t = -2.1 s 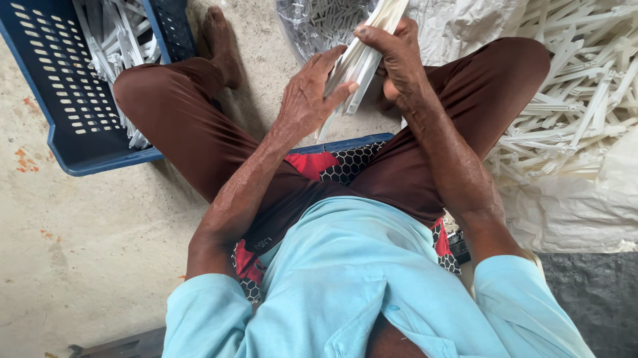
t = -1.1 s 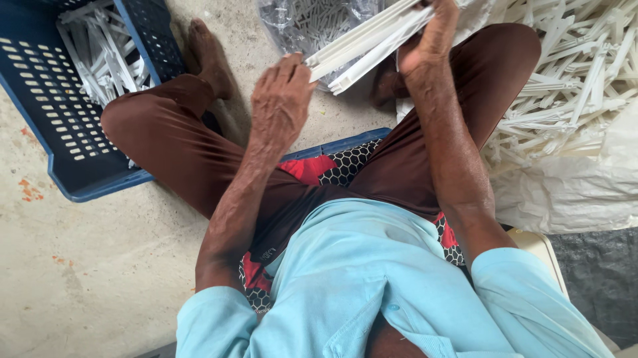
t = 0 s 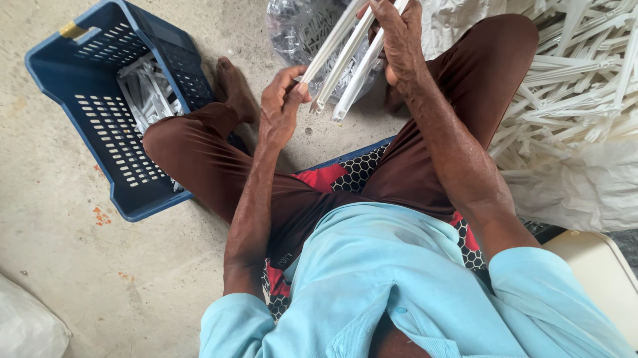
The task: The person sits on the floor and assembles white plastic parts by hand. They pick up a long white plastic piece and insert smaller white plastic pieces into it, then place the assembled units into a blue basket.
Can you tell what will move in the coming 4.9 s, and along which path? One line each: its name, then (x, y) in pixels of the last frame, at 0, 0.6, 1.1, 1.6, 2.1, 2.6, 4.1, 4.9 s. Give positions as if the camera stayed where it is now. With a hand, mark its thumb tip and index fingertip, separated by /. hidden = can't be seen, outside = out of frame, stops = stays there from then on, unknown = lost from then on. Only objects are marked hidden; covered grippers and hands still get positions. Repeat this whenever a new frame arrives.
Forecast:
long white plastic piece: (332, 42) (315, 59) (305, 87) (338, 35) (277, 71) (245, 45) (270, 63) (282, 68)
long white plastic piece: (344, 57) (361, 63) (317, 92) (347, 42) (263, 44) (265, 23) (289, 63) (303, 62)
long white plastic piece: (365, 65) (374, 67) (334, 87) (357, 53) (283, 42) (286, 17) (315, 62) (322, 66)
small white plastic inserts: hidden hidden hidden hidden hidden (371, 43) (354, 34) (357, 45)
left hand: (301, 83)/(304, 76) (279, 81)/(274, 73) (319, 56)/(296, 12) (340, 72)/(350, 91) (278, 47)/(297, 35) (275, 44)/(275, 34) (293, 80)/(288, 71) (302, 82)/(295, 69)
right hand: (376, 9)/(368, 18) (389, 4)/(391, 3) (311, 87)/(326, 84) (375, 18)/outside (318, 96)/(316, 79) (363, 24)/(360, 14) (362, 37)/(364, 27) (359, 45)/(365, 40)

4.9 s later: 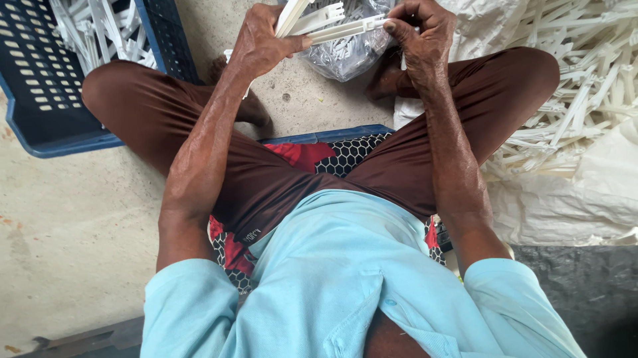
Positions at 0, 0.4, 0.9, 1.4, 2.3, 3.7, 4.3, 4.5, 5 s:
long white plastic piece: (289, 18) (296, 23) (300, 24) (298, 24) (298, 26) (294, 30) stops
right hand: (387, 23)/(392, 19) (402, 10)/(403, 30) (407, 14)/(408, 31) (405, 20)/(404, 27) (413, 17)/(407, 25) (401, 22)/(405, 36) (400, 31)/(398, 23) (398, 34)/(397, 35) (402, 34)/(394, 25)

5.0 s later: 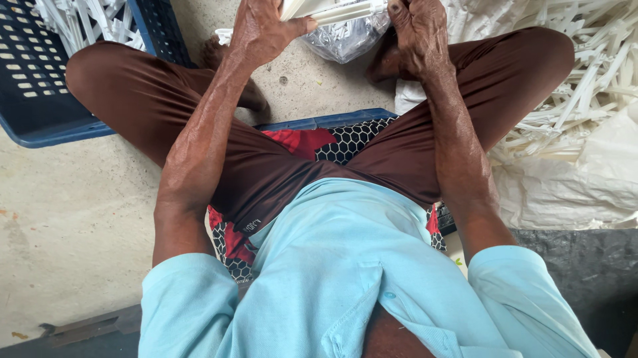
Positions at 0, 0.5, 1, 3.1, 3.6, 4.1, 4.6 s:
long white plastic piece: (291, 9) (294, 11) (300, 13) hidden outside outside outside
small white plastic inserts: hidden hidden hidden (376, 12) (379, 3) outside hidden
left hand: (315, 24)/(303, 2) (312, 23)/(296, 2) (316, 26)/(295, 4) outside (303, 12)/outside (286, 1)/outside (291, 8)/(286, 6)
right hand: (405, 9)/outside outside/(395, 5) outside/(395, 8) outside outside outside outside

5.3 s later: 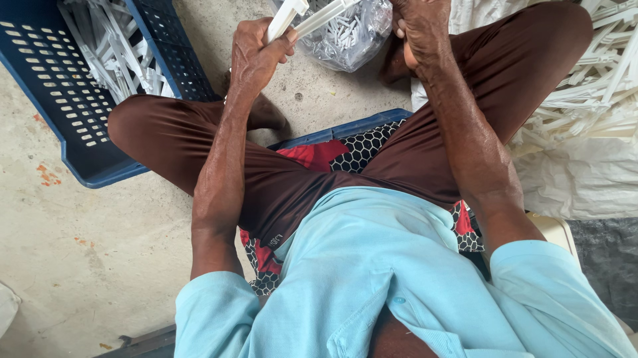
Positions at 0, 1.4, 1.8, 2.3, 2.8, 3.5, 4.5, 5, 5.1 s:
long white plastic piece: (282, 20) (294, 29) (299, 26) (299, 24) (304, 23) (303, 23) (301, 27) stops
long white plastic piece: (319, 19) (332, 26) (337, 25) stops
left hand: (292, 33)/(289, 28) (303, 40)/(301, 25) (308, 41)/(303, 33) (307, 38)/(301, 31) (313, 39)/(307, 32) (313, 40)/(307, 30) (313, 40)/(304, 24) (313, 40)/(303, 32) (312, 38)/(300, 33)
right hand: outside outside/(390, 3) outside/(391, 10) outside/(395, 10) outside outside/(400, 11) outside/(404, 16) outside/(403, 11) outside/(401, 10)

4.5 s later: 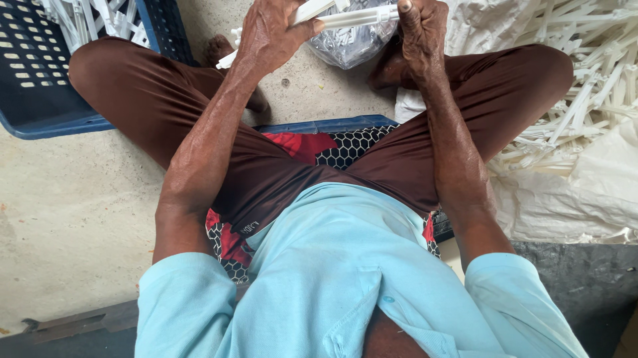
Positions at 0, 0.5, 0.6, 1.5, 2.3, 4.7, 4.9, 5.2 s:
left hand: (320, 26)/(314, 8) (319, 27)/(310, 16) (319, 24)/(307, 16) (323, 29)/(308, 18) (322, 29)/(304, 23) unknown
right hand: (407, 3)/(408, 27) (409, 2)/(408, 22) (411, 7)/(406, 20) outside/(408, 25) (404, 1)/(408, 28) (408, 4)/(410, 31) (405, 7)/(404, 30) (392, 25)/(397, 7)

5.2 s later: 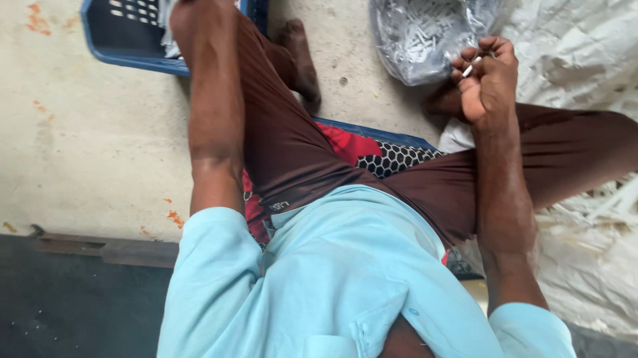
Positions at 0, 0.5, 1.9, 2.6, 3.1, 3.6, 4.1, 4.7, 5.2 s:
small white plastic inserts: (471, 68) (476, 40) hidden hidden hidden hidden hidden hidden hidden
right hand: (475, 55)/(486, 40) (490, 31)/(495, 28) (470, 49)/(479, 45) (464, 54)/(466, 52) (469, 47)/(459, 59) (462, 55)/(458, 63) (460, 51)/(451, 69) (466, 52)/(456, 58) (470, 54)/(460, 66)

